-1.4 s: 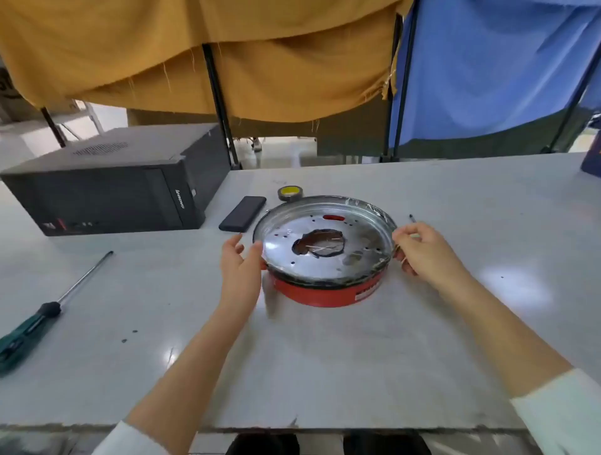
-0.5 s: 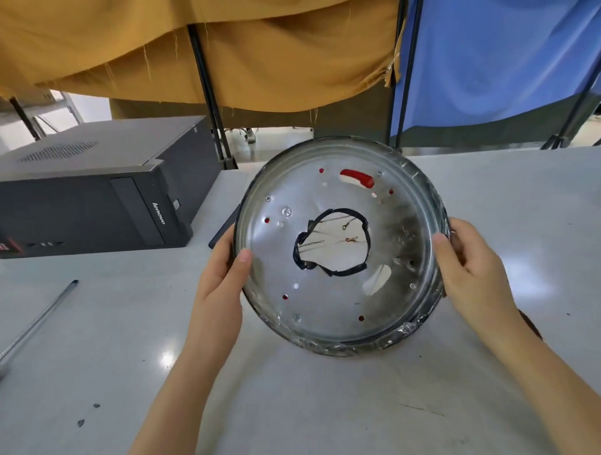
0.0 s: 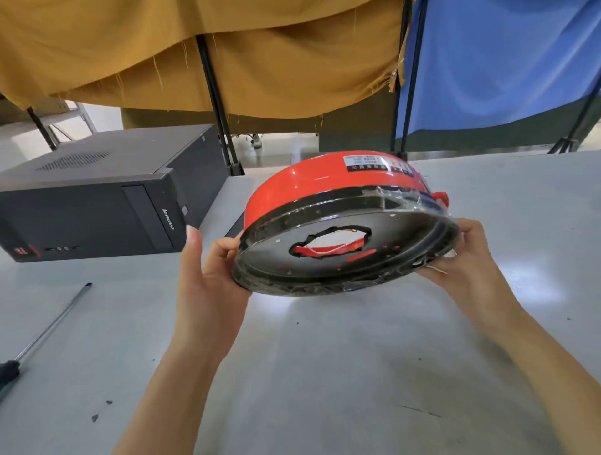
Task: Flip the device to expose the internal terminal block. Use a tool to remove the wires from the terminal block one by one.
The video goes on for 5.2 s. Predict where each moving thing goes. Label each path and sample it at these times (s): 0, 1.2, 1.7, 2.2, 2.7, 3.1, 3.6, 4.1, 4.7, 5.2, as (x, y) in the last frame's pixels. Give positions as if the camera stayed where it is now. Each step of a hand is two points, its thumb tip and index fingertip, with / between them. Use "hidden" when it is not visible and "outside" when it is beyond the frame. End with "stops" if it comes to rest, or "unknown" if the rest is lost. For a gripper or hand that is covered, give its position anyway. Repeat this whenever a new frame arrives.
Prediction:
round red cooker base with wiring: (344, 225) (338, 329) (341, 341) (347, 345) (347, 364) (347, 364) (348, 361) (362, 372) (367, 370) (368, 369)
slim silver precision screwdriver: hidden (425, 245) (425, 245) (419, 245) (380, 247) (375, 238) (387, 241) (381, 240) (366, 248) (355, 256)
left hand: (211, 228)/(253, 249) (261, 285)/(291, 269) (276, 258)/(282, 244) (286, 265)/(299, 255) (309, 244)/(307, 224) (333, 246)/(334, 247) (304, 260)/(316, 253) (333, 262)/(326, 240) (350, 284)/(339, 256) (350, 283)/(341, 262)
right hand: (425, 254)/(432, 233) (430, 290)/(403, 271) (388, 275)/(383, 269) (427, 253)/(438, 260) (384, 247)/(384, 251) (380, 232)/(373, 231) (377, 235)/(365, 242) (367, 240)/(360, 242) (349, 244)/(352, 257) (341, 255)/(344, 261)

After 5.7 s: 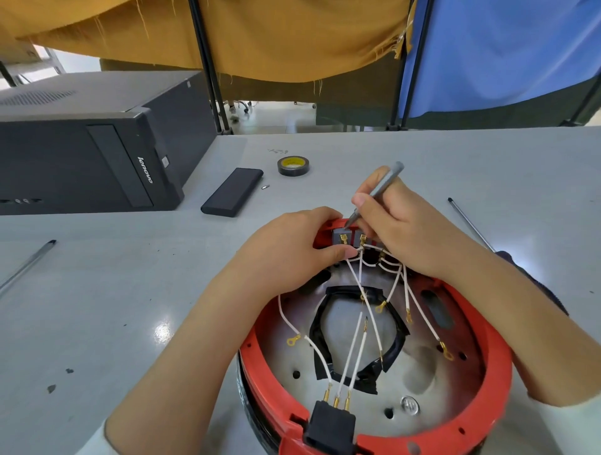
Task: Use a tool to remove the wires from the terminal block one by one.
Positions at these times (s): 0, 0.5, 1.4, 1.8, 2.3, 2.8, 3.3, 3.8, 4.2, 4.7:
slim silver precision screwdriver: (373, 196) (374, 199) (370, 190) (368, 191) (365, 193) (356, 188) (355, 193) (350, 189) (351, 189) (368, 192)
right hand: (354, 192)/(355, 203) (354, 197)/(359, 211) (350, 188)/(355, 200) (350, 189)/(352, 201) (348, 190)/(351, 204) (339, 184)/(342, 199) (337, 191)/(343, 205) (335, 184)/(342, 199) (334, 183)/(340, 201) (348, 189)/(351, 205)

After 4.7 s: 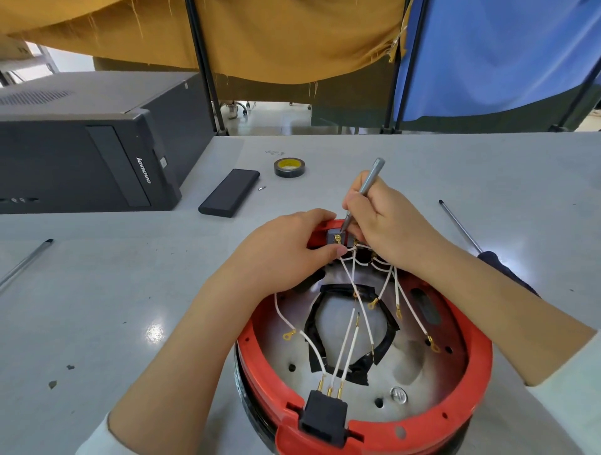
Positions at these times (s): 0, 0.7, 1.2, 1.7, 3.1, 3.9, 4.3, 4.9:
slim silver precision screwdriver: (362, 194) (348, 188) (357, 181) (344, 190) (359, 192) (351, 191) (338, 191) (351, 190)
left hand: (345, 241)/(339, 212) (346, 247)/(338, 214) (347, 246)/(340, 217) (345, 246)/(339, 217) (322, 229)/(335, 210) stops
right hand: (343, 191)/(346, 206) (334, 190)/(349, 203) (339, 180)/(341, 194) (328, 187)/(335, 201) (341, 190)/(345, 204) (333, 189)/(340, 204) (323, 187)/(333, 202) (334, 187)/(339, 200)

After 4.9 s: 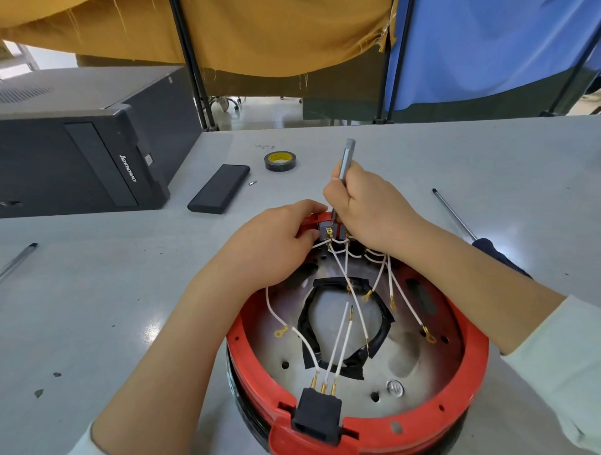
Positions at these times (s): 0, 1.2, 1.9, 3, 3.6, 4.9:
slim silver precision screwdriver: (342, 180) (335, 182) (335, 182) (334, 181) (326, 184) (337, 182)
right hand: (325, 179)/(330, 191) (320, 180)/(330, 194) (313, 156)/(323, 184) (319, 165)/(334, 187) (316, 174)/(330, 189) (325, 173)/(346, 186)

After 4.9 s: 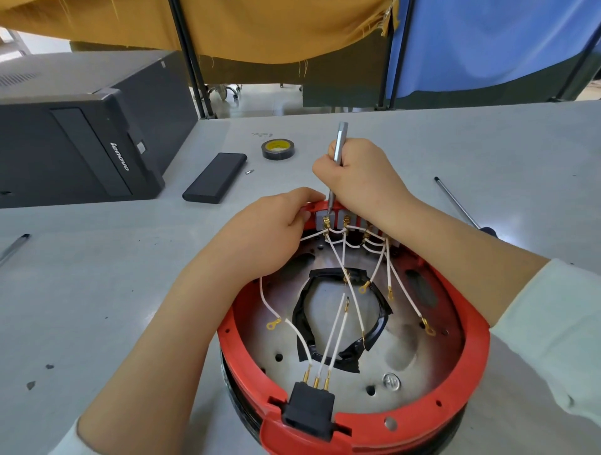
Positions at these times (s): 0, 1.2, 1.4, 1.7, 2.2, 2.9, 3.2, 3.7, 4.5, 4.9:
round red cooker base with wiring: (352, 324) (349, 326) (349, 326) (346, 323) (365, 331) stops
slim silver precision screwdriver: (335, 169) (331, 169) (328, 170) (348, 152) (354, 168) (344, 182) (341, 171) stops
left hand: (302, 206)/(325, 194) (302, 205)/(324, 193) (302, 206)/(325, 194) (302, 205)/(323, 192) (300, 205)/(305, 202) (318, 193)/(322, 208) (319, 192)/(329, 199) (320, 192)/(331, 200) (319, 193)/(323, 211) (319, 191)/(324, 207)
right hand: (322, 160)/(344, 173) (317, 161)/(336, 173) (317, 162)/(333, 174) (332, 137)/(348, 161) (323, 169)/(351, 183) (318, 176)/(347, 188) (320, 176)/(344, 180) (320, 173)/(344, 183) (318, 170)/(339, 180) (318, 163)/(340, 179)

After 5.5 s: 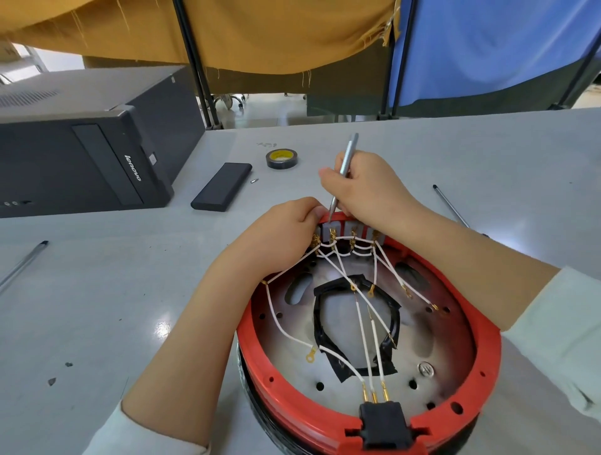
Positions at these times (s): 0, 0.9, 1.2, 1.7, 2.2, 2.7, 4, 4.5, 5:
slim silver precision screwdriver: (343, 176) (362, 186) (350, 183) (356, 181) (352, 181) (350, 181) (328, 184) (323, 185) (359, 182)
left hand: (321, 203)/(327, 225) (321, 201)/(327, 222) (322, 201)/(323, 225) (321, 201)/(324, 226) (323, 203)/(324, 227) (322, 201)/(324, 225) (320, 201)/(328, 212) (318, 200)/(326, 211) (323, 203)/(329, 224)
right hand: (321, 167)/(342, 183) (339, 184)/(360, 195) (333, 193)/(349, 194) (336, 180)/(354, 190) (336, 184)/(354, 189) (334, 179)/(354, 187) (309, 172)/(327, 194) (307, 180)/(324, 196) (333, 174)/(353, 187)

